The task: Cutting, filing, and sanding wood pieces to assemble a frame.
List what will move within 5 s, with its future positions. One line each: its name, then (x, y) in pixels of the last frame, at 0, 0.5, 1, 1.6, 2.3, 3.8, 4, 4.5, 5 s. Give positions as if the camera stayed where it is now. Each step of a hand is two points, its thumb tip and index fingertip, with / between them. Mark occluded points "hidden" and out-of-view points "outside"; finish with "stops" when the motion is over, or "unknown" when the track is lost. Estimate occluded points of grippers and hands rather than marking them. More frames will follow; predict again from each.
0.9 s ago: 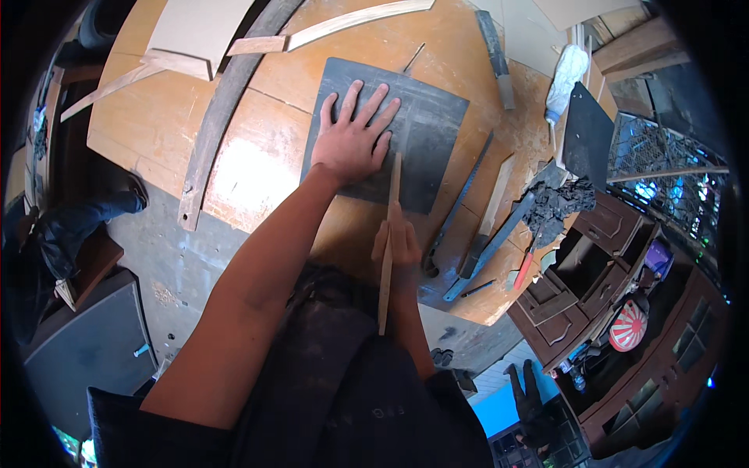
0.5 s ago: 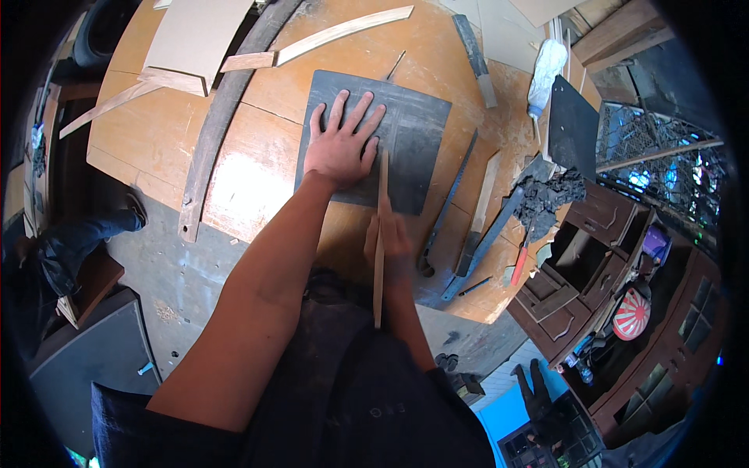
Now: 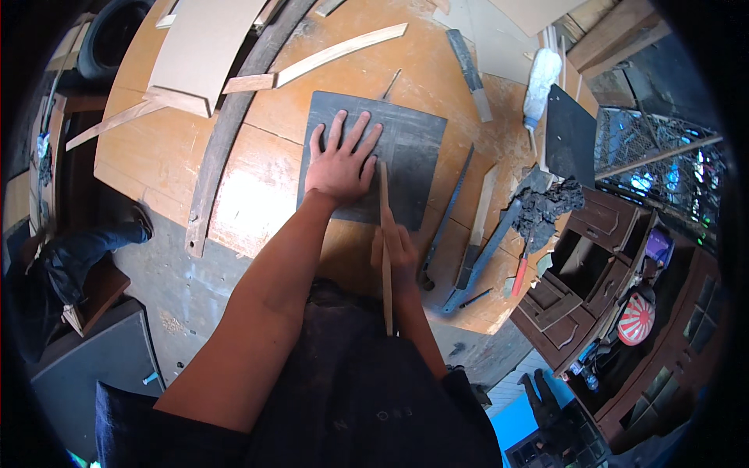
long thin wooden strip: (385, 245) (386, 249) (382, 227) (398, 186) (389, 246) (386, 198) (379, 244) (382, 241) (387, 213)
right hand: (382, 219)/(387, 200) (380, 223)/(385, 204) (378, 206)/(386, 185) (389, 165)/(397, 144) (383, 223)/(389, 206) (384, 182)/(391, 162) (378, 219)/(384, 201) (381, 212)/(388, 194) (383, 191)/(391, 170)

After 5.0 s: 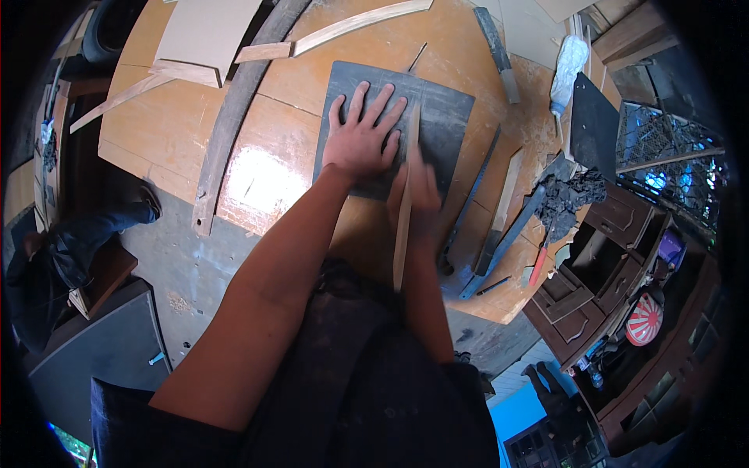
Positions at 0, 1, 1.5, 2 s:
long thin wooden strip: (406, 193) (404, 182) (397, 214) (395, 234)
right hand: (403, 170)/(412, 148) (398, 163)/(404, 143) (393, 190)/(398, 176) (396, 207)/(402, 189)

